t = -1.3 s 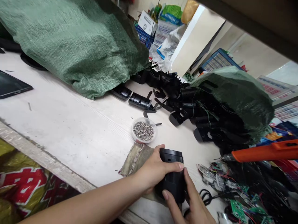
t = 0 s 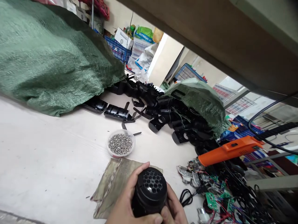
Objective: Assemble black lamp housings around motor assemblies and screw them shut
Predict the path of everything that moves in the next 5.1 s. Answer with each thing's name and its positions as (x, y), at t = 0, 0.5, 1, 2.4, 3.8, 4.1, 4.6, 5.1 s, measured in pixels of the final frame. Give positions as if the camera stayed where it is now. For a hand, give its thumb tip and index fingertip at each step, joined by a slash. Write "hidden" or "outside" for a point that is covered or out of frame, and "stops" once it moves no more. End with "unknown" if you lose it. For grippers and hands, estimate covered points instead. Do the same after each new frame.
black cylindrical lamp housing: (149, 194) (155, 198) (154, 191) (144, 183) (147, 182) stops
left hand: (160, 214)/(146, 165) (164, 218)/(151, 166) (159, 208)/(147, 159) (124, 139)/(124, 144) (135, 175)/(144, 162) (123, 146)/(126, 145) (122, 137)/(121, 140) (125, 167)/(129, 170)
right hand: (164, 207)/(156, 178) (172, 200)/(156, 173) (168, 188)/(158, 168) (128, 137)/(127, 138) (164, 170)/(157, 163) (132, 144)/(130, 145) (143, 141)/(139, 142) (164, 189)/(160, 193)

